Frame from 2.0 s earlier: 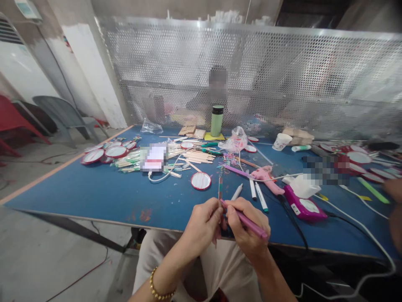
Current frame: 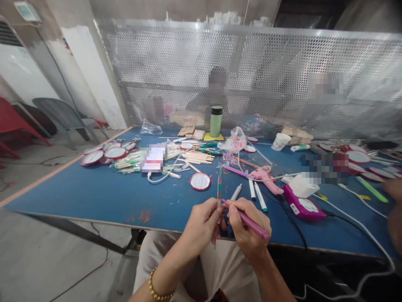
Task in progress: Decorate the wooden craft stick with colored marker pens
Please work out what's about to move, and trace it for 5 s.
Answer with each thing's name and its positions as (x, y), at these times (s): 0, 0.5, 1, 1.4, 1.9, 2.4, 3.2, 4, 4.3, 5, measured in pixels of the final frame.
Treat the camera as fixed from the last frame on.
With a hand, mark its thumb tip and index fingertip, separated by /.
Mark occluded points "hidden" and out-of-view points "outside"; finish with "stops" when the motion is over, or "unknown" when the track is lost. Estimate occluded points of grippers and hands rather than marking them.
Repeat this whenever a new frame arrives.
pink marker pen: (246, 220) (272, 221) (246, 204) (247, 202) (247, 199) (247, 195) stops
light gray marker pen: (236, 194) (236, 194) (236, 194) (236, 194) (250, 201) (255, 217) (249, 219) stops
right hand: (232, 204)/(225, 207) (255, 203)/(249, 197) (247, 195)/(244, 196) (244, 193)/(237, 189) (244, 197)/(240, 199) (235, 202)/(229, 204) (233, 204)/(227, 206) stops

